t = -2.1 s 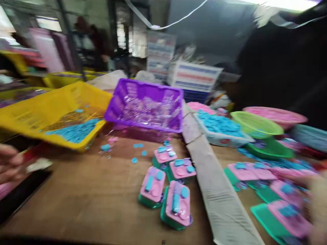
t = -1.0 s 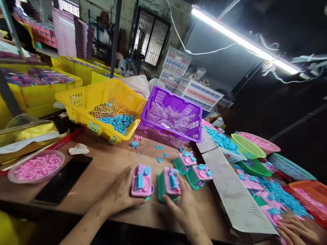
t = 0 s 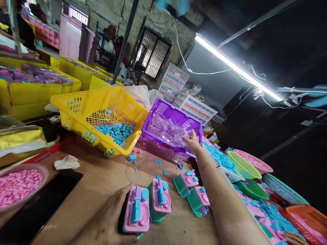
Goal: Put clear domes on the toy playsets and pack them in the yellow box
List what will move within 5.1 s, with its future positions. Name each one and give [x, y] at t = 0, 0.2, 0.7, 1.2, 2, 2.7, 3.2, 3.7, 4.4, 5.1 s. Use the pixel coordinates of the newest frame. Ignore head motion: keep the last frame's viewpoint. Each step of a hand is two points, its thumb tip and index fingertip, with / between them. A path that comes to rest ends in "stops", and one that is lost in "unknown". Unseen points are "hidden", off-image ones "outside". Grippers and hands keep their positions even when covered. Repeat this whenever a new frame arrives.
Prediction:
pink and teal toy playset: [136, 212] [137, 208] [137, 204] [138, 202] [140, 201] [140, 204] [139, 204] [129, 209] [109, 194] [111, 192]
pink and teal toy playset: [159, 199] [159, 199] [159, 199] [159, 199] [159, 199] [159, 199] [159, 199] [159, 199] [159, 200] [151, 215]
clear plastic dome: hidden [184, 138] [168, 158] [140, 193] [135, 201] [130, 203] [132, 200] [131, 207] [113, 186] [114, 182]
left hand: [132, 239]/[135, 187] [133, 238]/[135, 188] [136, 238]/[136, 188] [139, 236]/[137, 186] [139, 233]/[132, 183] [137, 230]/[131, 188] [139, 231]/[132, 188] [139, 227]/[135, 184] [116, 208]/[108, 169] [144, 237]/[142, 189]
right hand: [181, 134]/[186, 131] [182, 131]/[184, 131] [173, 157]/[169, 146] [140, 192]/[140, 170] [131, 195]/[127, 181] [126, 199]/[124, 183] [128, 196]/[125, 184] [130, 192]/[127, 172] [166, 181]/[164, 169] [164, 130]/[167, 132]

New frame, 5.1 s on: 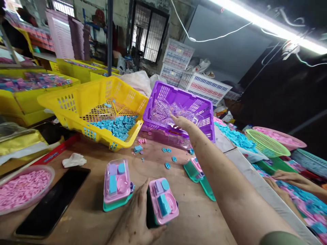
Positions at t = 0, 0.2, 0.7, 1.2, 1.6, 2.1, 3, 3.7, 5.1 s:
clear plastic dome: hidden [177, 119] [164, 181] [157, 204] [159, 202] [160, 200] [160, 202] [172, 202] [161, 190]
left hand: [157, 223]/[148, 180] [158, 223]/[149, 180] [164, 228]/[153, 181] [164, 227]/[154, 182] [164, 229]/[155, 183] [164, 231]/[154, 185] [165, 230]/[154, 187] [166, 231]/[155, 186] [124, 194]/[113, 163]
right hand: [167, 116]/[171, 118] [172, 111]/[182, 116] [168, 184]/[159, 169] [150, 203]/[148, 184] [154, 196]/[152, 180] [155, 197]/[152, 180] [153, 197]/[152, 181] [141, 174]/[145, 174] [151, 212]/[166, 176]

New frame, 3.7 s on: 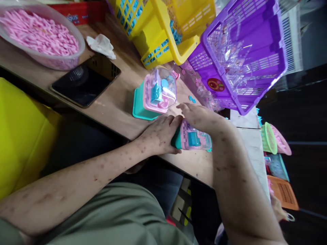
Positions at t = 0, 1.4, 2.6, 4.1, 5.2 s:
pink and teal toy playset: [152, 97] [152, 102] [142, 89] stops
pink and teal toy playset: [188, 136] [187, 131] [171, 99] stops
pink and teal toy playset: [226, 125] [226, 125] [187, 141] [191, 142] [191, 139]
clear plastic dome: [161, 88] [159, 92] [150, 74] stops
clear plastic dome: [200, 137] [197, 126] [179, 88] stops
clear plastic dome: hidden hidden hidden [234, 78] [205, 137]
left hand: [177, 151]/[182, 121] [165, 110]/[168, 68] [175, 154]/[189, 123] [185, 158]/[195, 125] [189, 157]/[200, 124]
right hand: [177, 104]/[177, 107] [178, 136]/[202, 117] [228, 65]/[228, 59] [239, 65]/[236, 72] [207, 129]/[201, 120]

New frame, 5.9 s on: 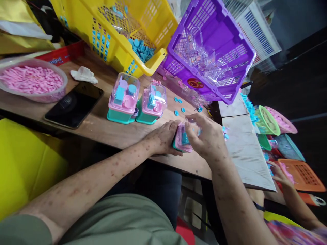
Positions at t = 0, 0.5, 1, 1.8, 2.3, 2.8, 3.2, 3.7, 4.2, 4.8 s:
pink and teal toy playset: [182, 137] [183, 138] [183, 136] [168, 114] stops
pink and teal toy playset: [224, 133] [224, 133] [224, 133] [205, 147] [187, 146] [188, 145] [187, 145] [188, 147] [186, 143] [186, 143]
clear plastic dome: [191, 133] [190, 134] [188, 134] [174, 106] stops
clear plastic dome: hidden hidden hidden hidden hidden hidden [205, 65] [236, 63] [204, 129] [195, 136]
left hand: [181, 156]/[185, 124] [181, 156]/[184, 125] [181, 156]/[183, 124] [173, 155]/[179, 140] [176, 155]/[182, 131] [177, 150]/[184, 133] [182, 165]/[187, 130] [183, 164]/[188, 131] [183, 162]/[183, 124] [183, 162]/[184, 126]
right hand: [186, 123]/[185, 119] [186, 126]/[183, 120] [188, 128]/[184, 120] [204, 140]/[201, 133] [207, 57]/[201, 50] [193, 63]/[201, 49] [206, 51]/[206, 52] [252, 30]/[249, 42] [190, 129]/[194, 122] [186, 130]/[187, 123]

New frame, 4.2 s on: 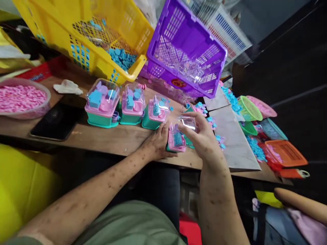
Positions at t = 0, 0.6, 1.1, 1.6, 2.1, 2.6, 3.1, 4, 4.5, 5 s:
clear plastic dome: [187, 123] [181, 132] [180, 133] [182, 133] [181, 134] [182, 134] [182, 135] [184, 137] [189, 138] [186, 133]
left hand: [176, 158]/[171, 122] [176, 158]/[172, 124] [177, 157]/[173, 125] [177, 157]/[173, 125] [177, 156]/[172, 125] [178, 156]/[172, 126] [177, 162]/[172, 125] [180, 159]/[174, 129] stops
right hand: [175, 126]/[179, 118] [173, 127]/[174, 121] [171, 128]/[171, 122] [172, 127]/[173, 122] [174, 123]/[171, 122] [174, 122]/[171, 123] [176, 122]/[173, 122] [174, 130]/[173, 122] [188, 125]/[185, 120] [179, 125]/[175, 115]

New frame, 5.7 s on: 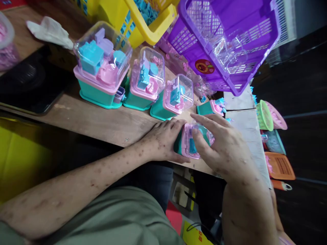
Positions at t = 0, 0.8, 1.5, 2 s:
clear plastic dome: [200, 140] [200, 141] [199, 142] [193, 142]
left hand: [188, 162]/[190, 126] [188, 145]/[190, 127] [186, 131]/[189, 124] [117, 105]/[116, 44]
right hand: [194, 129]/[188, 115] [193, 130]/[188, 116] [201, 131]/[194, 117] [198, 136]/[199, 120]

